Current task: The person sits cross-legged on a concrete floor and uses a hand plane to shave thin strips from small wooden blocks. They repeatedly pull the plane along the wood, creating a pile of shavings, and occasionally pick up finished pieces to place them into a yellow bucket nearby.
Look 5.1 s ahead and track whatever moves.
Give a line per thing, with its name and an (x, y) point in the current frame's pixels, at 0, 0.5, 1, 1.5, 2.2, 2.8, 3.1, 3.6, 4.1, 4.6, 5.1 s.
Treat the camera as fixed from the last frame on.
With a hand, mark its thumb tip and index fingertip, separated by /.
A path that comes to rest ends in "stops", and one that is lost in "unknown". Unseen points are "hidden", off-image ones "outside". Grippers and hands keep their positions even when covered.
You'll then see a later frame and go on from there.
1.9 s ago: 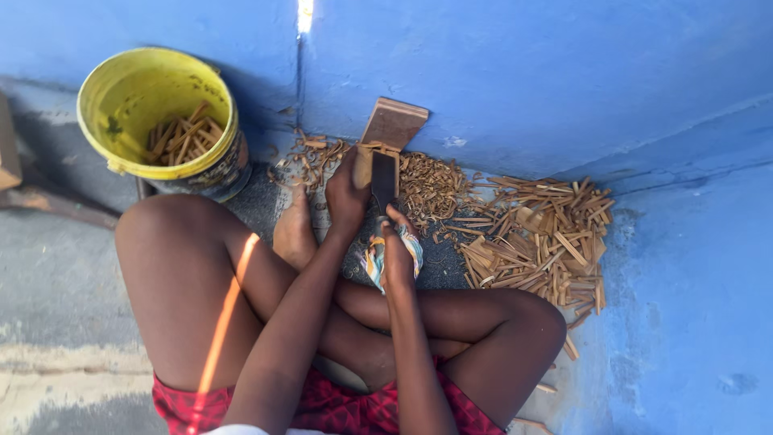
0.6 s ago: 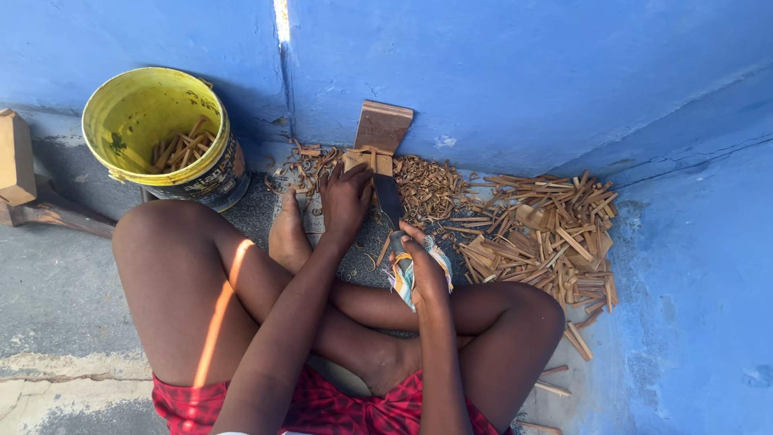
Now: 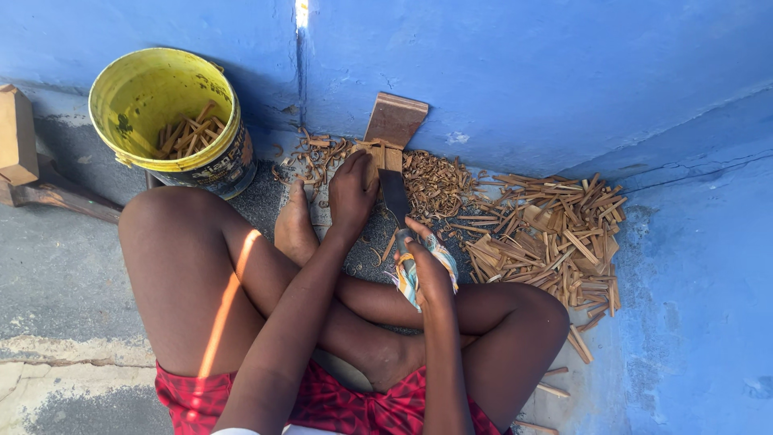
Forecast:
wide chisel with cloth-wrapped handle: (400, 217) (393, 205) (395, 204) (391, 197) (392, 203) (387, 209) (390, 198) (414, 188) (426, 209) (416, 211) (397, 218)
left hand: (376, 179)/(367, 155) (374, 180)/(352, 146) (374, 179)/(353, 151) (372, 187)/(355, 153) (372, 183)/(355, 147) (384, 202)/(391, 169) (385, 203)/(394, 157) (366, 186)/(364, 142) (381, 180)/(383, 163) (378, 179)/(378, 160) (375, 174)/(355, 137)
right hand: (406, 240)/(406, 218) (396, 220)/(398, 200) (403, 220)/(401, 204) (394, 212)/(394, 195) (398, 221)/(397, 204) (390, 213)/(390, 198) (390, 204)/(390, 191) (416, 209)/(420, 192) (424, 227)/(427, 212) (416, 229)/(419, 212) (404, 239)/(404, 213)

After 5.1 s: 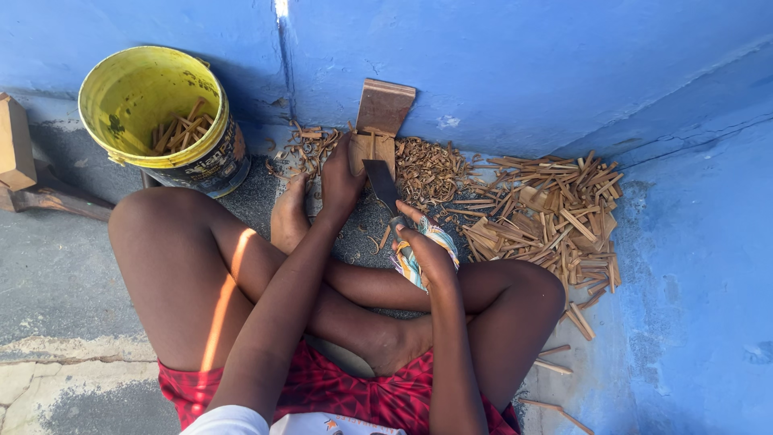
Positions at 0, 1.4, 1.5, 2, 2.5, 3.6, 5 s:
wide chisel with cloth-wrapped handle: (391, 208) (377, 197) (376, 196) (420, 194) (426, 195) (447, 221) (357, 196)
left hand: (368, 166)/(348, 131) (365, 166)/(344, 123) (366, 164)/(344, 122) (375, 170)/(369, 138) (363, 130)/(373, 132) (206, 77)/(129, 30) (489, 190)/(490, 188)
right hand: (399, 228)/(398, 203) (373, 211)/(381, 191) (374, 213)/(383, 192) (419, 207)/(424, 188) (427, 212)/(429, 193) (454, 254)/(459, 223) (364, 243)/(365, 236)

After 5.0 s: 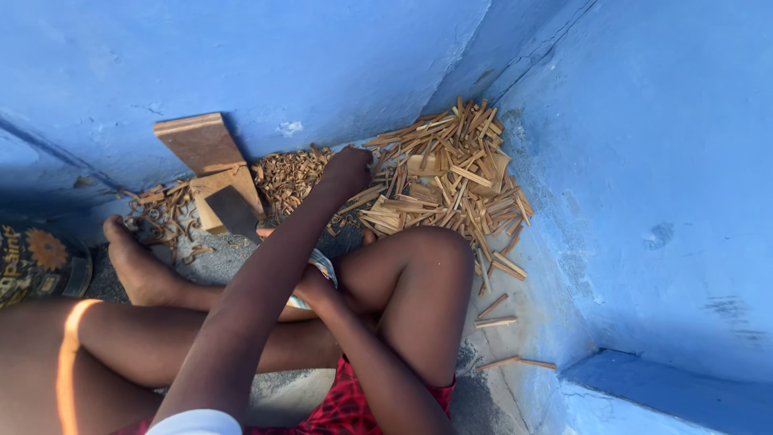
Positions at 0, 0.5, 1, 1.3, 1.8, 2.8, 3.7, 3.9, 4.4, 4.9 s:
wide chisel with cloth-wrapped handle: (254, 232) (248, 244) (251, 230) (257, 233) (286, 224) (277, 226) (291, 225) (295, 233) (284, 250) (276, 248)
thin wooden stick: hidden (394, 156) (396, 139) (305, 164) (215, 193) (225, 183) hidden hidden hidden (243, 187)
left hand: (368, 172)/(370, 169) (382, 165)/(384, 152) (395, 142)/(403, 124) (294, 152)/(298, 119) (216, 206)/(219, 188) (235, 215)/(235, 205) (277, 224)/(279, 209) (285, 226)/(285, 212) (248, 215)/(220, 186) (244, 217)/(208, 187)
right hand: (280, 274)/(282, 266) (273, 305)/(273, 293) (270, 287)/(271, 277) (278, 268)/(271, 252) (296, 248)/(296, 222) (288, 250)/(286, 224) (275, 247)/(270, 225) (255, 256)/(250, 234) (300, 271)/(294, 249) (290, 268)/(282, 244)

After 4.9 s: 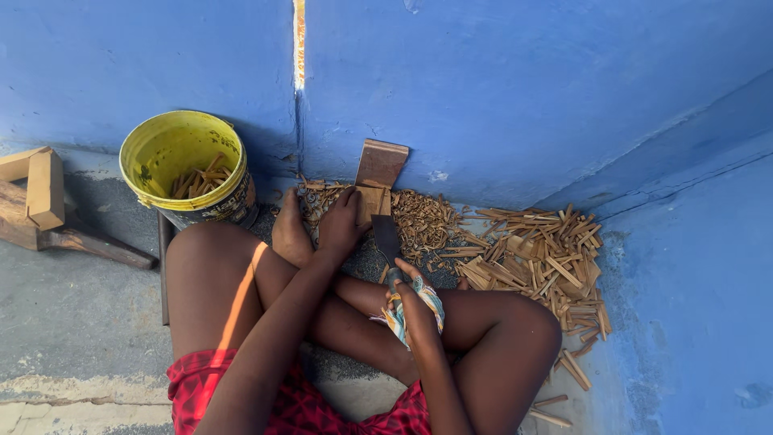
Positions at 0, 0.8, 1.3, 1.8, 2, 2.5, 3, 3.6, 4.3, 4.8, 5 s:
wide chisel with cloth-wrapped handle: (391, 260) (373, 247) (379, 233) (410, 245) (397, 248) (390, 258) (384, 234) (422, 246) (389, 251) (384, 231) (385, 236)
left hand: (370, 225)/(357, 190) (360, 220)/(361, 191) (371, 228)/(360, 193) (371, 223)/(379, 206) (370, 225)/(373, 207) (371, 223)/(360, 190) (373, 228)/(362, 188) (371, 228)/(372, 197) (368, 222)/(369, 203) (370, 225)/(361, 195) (371, 226)/(363, 196)
right hand: (396, 281)/(396, 259) (370, 261)/(375, 245) (379, 241)/(383, 229) (407, 263)/(414, 249) (398, 267)/(403, 249) (393, 275)/(394, 257) (382, 248)/(385, 233) (419, 260)/(426, 246) (394, 268)/(394, 251) (386, 248)/(387, 234) (388, 250)/(389, 237)

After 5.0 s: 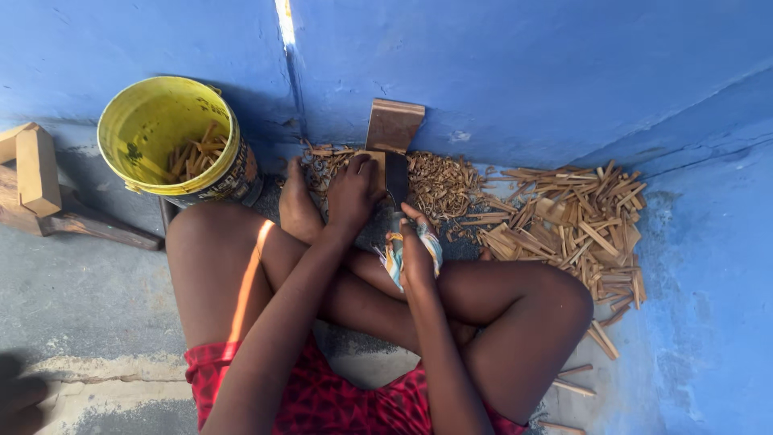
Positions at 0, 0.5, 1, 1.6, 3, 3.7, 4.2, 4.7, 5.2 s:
wide chisel with cloth-wrapped handle: (399, 205) (389, 218) (379, 209) (422, 211) (381, 212) (383, 211) (385, 206) (382, 213) (415, 215)
thin wooden stick: hidden hidden hidden hidden hidden hidden (534, 224) (537, 179) (361, 176)
left hand: (383, 195)/(373, 162) (372, 187)/(373, 161) (366, 182)/(373, 159) (364, 182)/(367, 176) (476, 216)/(483, 210) (505, 225)/(509, 223) (524, 238)/(521, 223) (528, 193)/(532, 203) (366, 185)/(365, 171)
right hand: (402, 222)/(403, 206) (391, 232)/(392, 218) (379, 221)/(382, 210) (419, 227)/(421, 217) (373, 241)/(389, 216) (374, 236)/(386, 209) (374, 234)/(386, 206) (377, 239)/(391, 212) (413, 240)/(419, 214)

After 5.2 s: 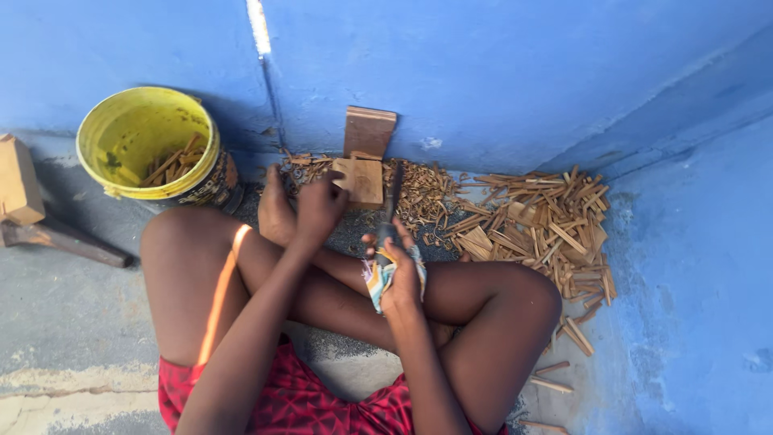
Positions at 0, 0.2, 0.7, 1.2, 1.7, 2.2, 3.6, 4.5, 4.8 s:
wide chisel with cloth-wrapped handle: (390, 217) (398, 217) (388, 219) (380, 229) (381, 232) (383, 238) (370, 230) (392, 230) (375, 230)
thin wooden stick: (338, 180) (361, 173) (362, 173) (363, 171) (364, 169) stops
left hand: (343, 189)/(342, 175) (359, 188)/(356, 183) (355, 191)/(352, 174) (357, 188)/(350, 173) (357, 194)/(341, 163) (373, 245)/(379, 205) (361, 237)/(375, 195) (386, 239)/(392, 202) (368, 233)/(372, 196)
right hand: (387, 242)/(395, 218) (395, 242)/(402, 220) (383, 242)/(394, 220) (374, 254)/(386, 229) (382, 252)/(387, 223) (379, 255)/(381, 233) (365, 252)/(368, 236) (392, 246)/(393, 230) (380, 240)/(379, 227)

